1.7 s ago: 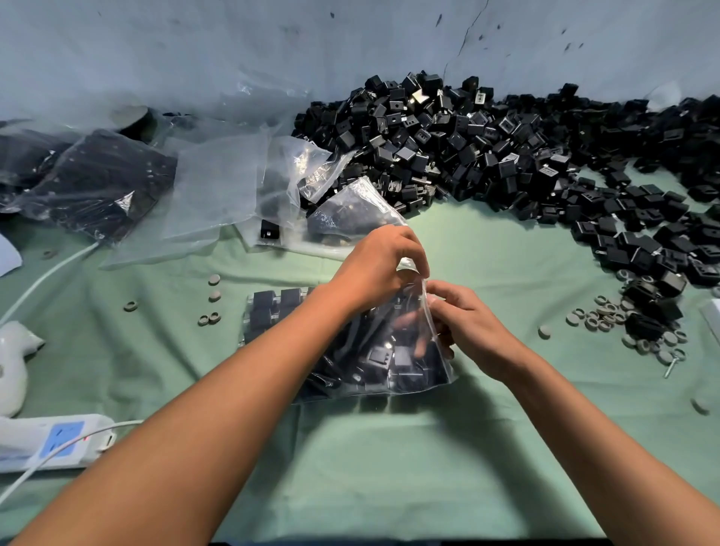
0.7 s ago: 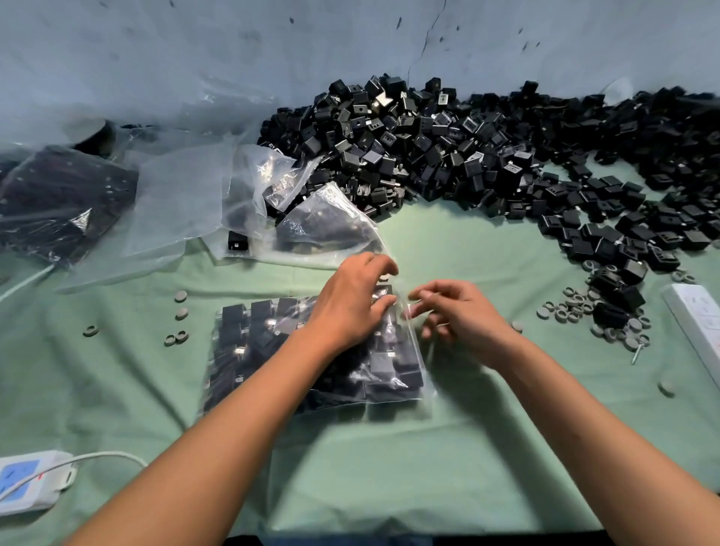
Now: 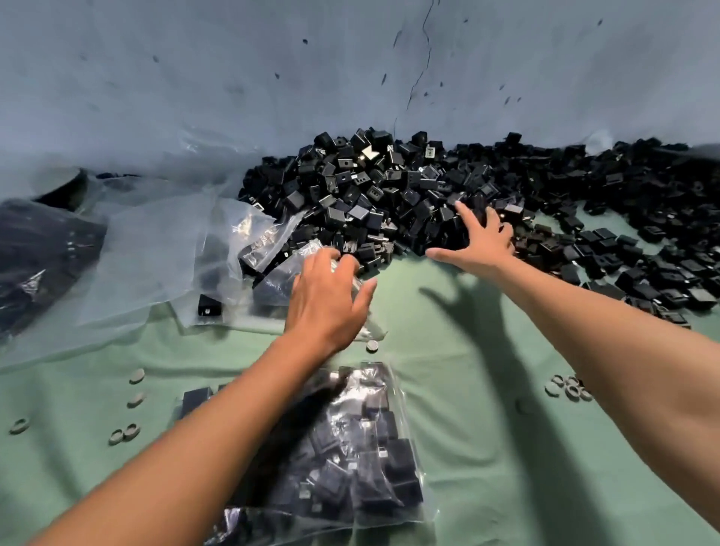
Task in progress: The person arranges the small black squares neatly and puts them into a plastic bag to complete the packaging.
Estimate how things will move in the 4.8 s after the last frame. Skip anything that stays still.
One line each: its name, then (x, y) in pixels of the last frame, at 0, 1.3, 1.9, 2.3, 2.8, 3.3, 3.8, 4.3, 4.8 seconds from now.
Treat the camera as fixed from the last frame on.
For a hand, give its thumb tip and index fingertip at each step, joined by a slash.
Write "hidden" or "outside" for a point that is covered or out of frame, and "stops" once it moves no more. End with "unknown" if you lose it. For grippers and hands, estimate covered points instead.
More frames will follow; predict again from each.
black charger cube: hidden hidden hidden hidden (354, 302) (433, 321) (418, 374) (374, 409) hidden
left hand: (371, 278)/(354, 272) (314, 359)/(286, 344) (236, 331)/(223, 293) (246, 317)/(236, 291) (327, 273)/(333, 276) (370, 379)/(409, 386) (386, 387)/(393, 383) (378, 373)/(385, 371) (376, 373)/(381, 370)
right hand: (427, 253)/(458, 205) (332, 319)/(335, 295) (321, 319)/(326, 294) (322, 315)/(325, 291) (341, 310)/(344, 294) (426, 335)/(426, 335) (414, 393)/(405, 355) (384, 433)/(381, 400) (390, 391)/(385, 383)

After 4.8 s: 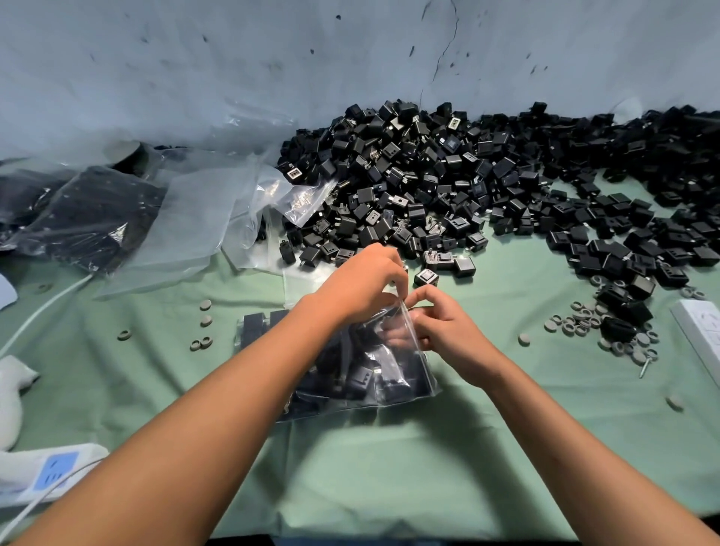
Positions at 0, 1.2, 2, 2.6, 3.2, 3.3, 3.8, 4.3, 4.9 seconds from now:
clear zip bag of black chargers: (347, 362) (326, 362) (342, 360) (343, 359) (333, 363) stops
black charger cube: (426, 279) (414, 319) (395, 326) hidden hidden hidden hidden hidden hidden
left hand: (399, 302)/(403, 300) (393, 314)/(397, 309) (401, 292)/(405, 293) (401, 292)/(407, 292) (384, 309)/(370, 296) stops
right hand: (410, 316)/(407, 309) (408, 332)/(410, 311) (400, 335)/(410, 324) (407, 324)/(404, 323) (452, 291)/(445, 257) (443, 294)/(445, 258) (408, 376)/(437, 381) (411, 396)/(435, 387) (458, 286)/(465, 275)

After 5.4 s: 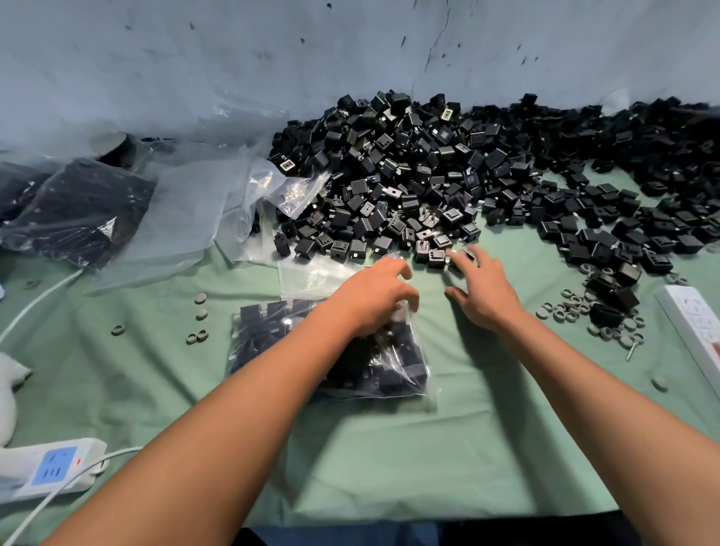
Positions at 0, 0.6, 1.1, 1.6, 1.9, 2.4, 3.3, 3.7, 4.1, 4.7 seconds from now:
clear zip bag of black chargers: (343, 355) (345, 353) (343, 353) (339, 354) (332, 349) (328, 349) stops
black charger cube: (436, 259) (436, 259) (436, 259) (436, 259) (436, 259) (426, 273) (425, 301) (391, 309) hidden hidden
left hand: (400, 305)/(415, 306) (397, 288)/(404, 287) (394, 288)/(402, 285) (394, 287)/(397, 285) (396, 302)/(399, 262) (381, 298)/(365, 278) (372, 299)/(365, 286) (367, 298)/(362, 293) (367, 295)/(362, 291) (370, 292)/(362, 292)
right hand: (447, 291)/(451, 256) (400, 303)/(389, 309) (400, 305)/(389, 315) (398, 292)/(398, 303) (432, 271)/(428, 276) (421, 285)/(428, 269) (421, 316)/(423, 294) (397, 325)/(399, 306) (395, 292)/(398, 311) (395, 304)/(403, 295)

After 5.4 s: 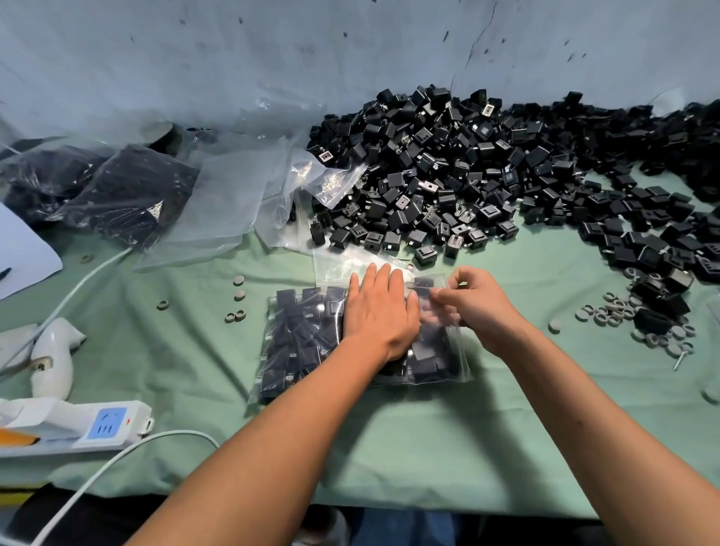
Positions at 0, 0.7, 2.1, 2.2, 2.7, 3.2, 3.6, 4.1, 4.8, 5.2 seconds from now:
black charger cube: (425, 256) (425, 260) (427, 291) (426, 290) (424, 290) hidden hidden hidden hidden hidden
black charger cube: hidden hidden (479, 260) (479, 260) (479, 260) (479, 260) (479, 260) (479, 260) (474, 260) (460, 291)
left hand: (412, 291)/(396, 267) (410, 297)/(397, 268) (408, 295)/(396, 272) (408, 295)/(396, 272) (408, 295)/(396, 270) (408, 291)/(398, 273) (400, 282)/(393, 265) (335, 250)/(345, 253) (407, 285)/(380, 269) (402, 287)/(380, 266)
right hand: (434, 291)/(445, 287) (430, 267)/(414, 263) (421, 304)/(427, 283) (428, 303)/(429, 281) (446, 309)/(427, 287) (421, 297)/(421, 286) (432, 303)/(427, 289) (432, 305)/(427, 297) (468, 272)/(468, 250) (449, 292)/(455, 283)

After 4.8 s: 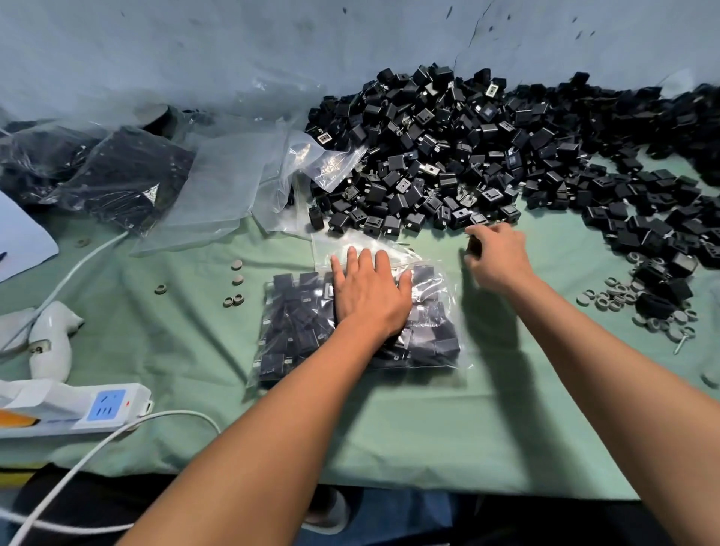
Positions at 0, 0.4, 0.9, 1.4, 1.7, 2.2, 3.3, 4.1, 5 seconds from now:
black charger cube: (475, 244) (460, 274) hidden hidden hidden hidden hidden hidden hidden
black charger cube: hidden (477, 224) (477, 224) (477, 224) (477, 224) (477, 224) (462, 269) hidden hidden
left hand: (406, 268)/(380, 253) (401, 270)/(379, 250) (398, 271)/(378, 253) (397, 270)/(377, 251) (393, 261)/(380, 247) (413, 274)/(394, 255) (407, 277)/(394, 259) (408, 275)/(393, 258) (379, 249)/(380, 246)
right hand: (468, 256)/(469, 235) (449, 276)/(456, 267) (431, 292)/(433, 293) (426, 290)/(448, 278) (432, 301)/(437, 271) (468, 249)/(464, 245) (446, 268)/(452, 265) (437, 263)/(436, 289) (442, 275)/(441, 281)

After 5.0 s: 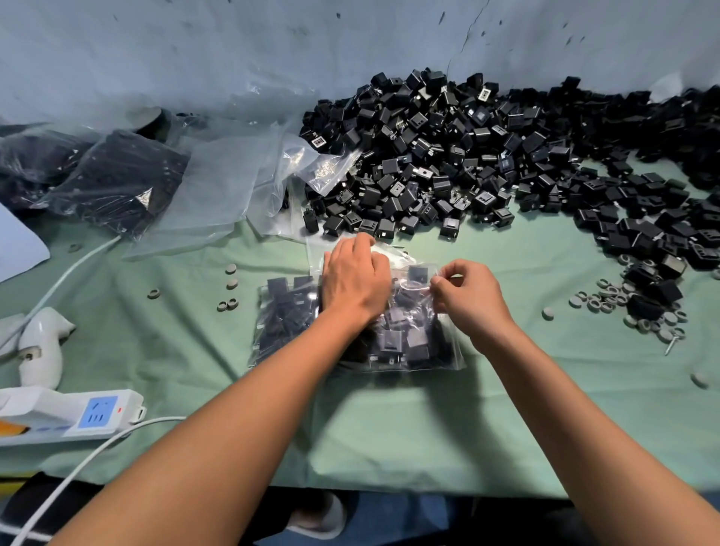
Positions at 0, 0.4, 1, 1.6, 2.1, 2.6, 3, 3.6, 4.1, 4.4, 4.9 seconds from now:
clear zip bag of black chargers: (358, 322) (358, 324) (364, 338) (371, 361) (374, 372) stops
left hand: (374, 252)/(374, 250) (389, 259)/(384, 261) (396, 268)/(371, 263) (345, 262)/(325, 266) (354, 264)/(353, 272) (409, 281)/(408, 277) (416, 263)/(400, 272) (409, 277)/(400, 278) (414, 287)/(406, 271) stops
right hand: (437, 279)/(435, 284) (410, 301)/(425, 287) (414, 269)/(425, 268) (416, 218)/(413, 220) (436, 269)/(435, 270) (447, 274)/(444, 278) stops

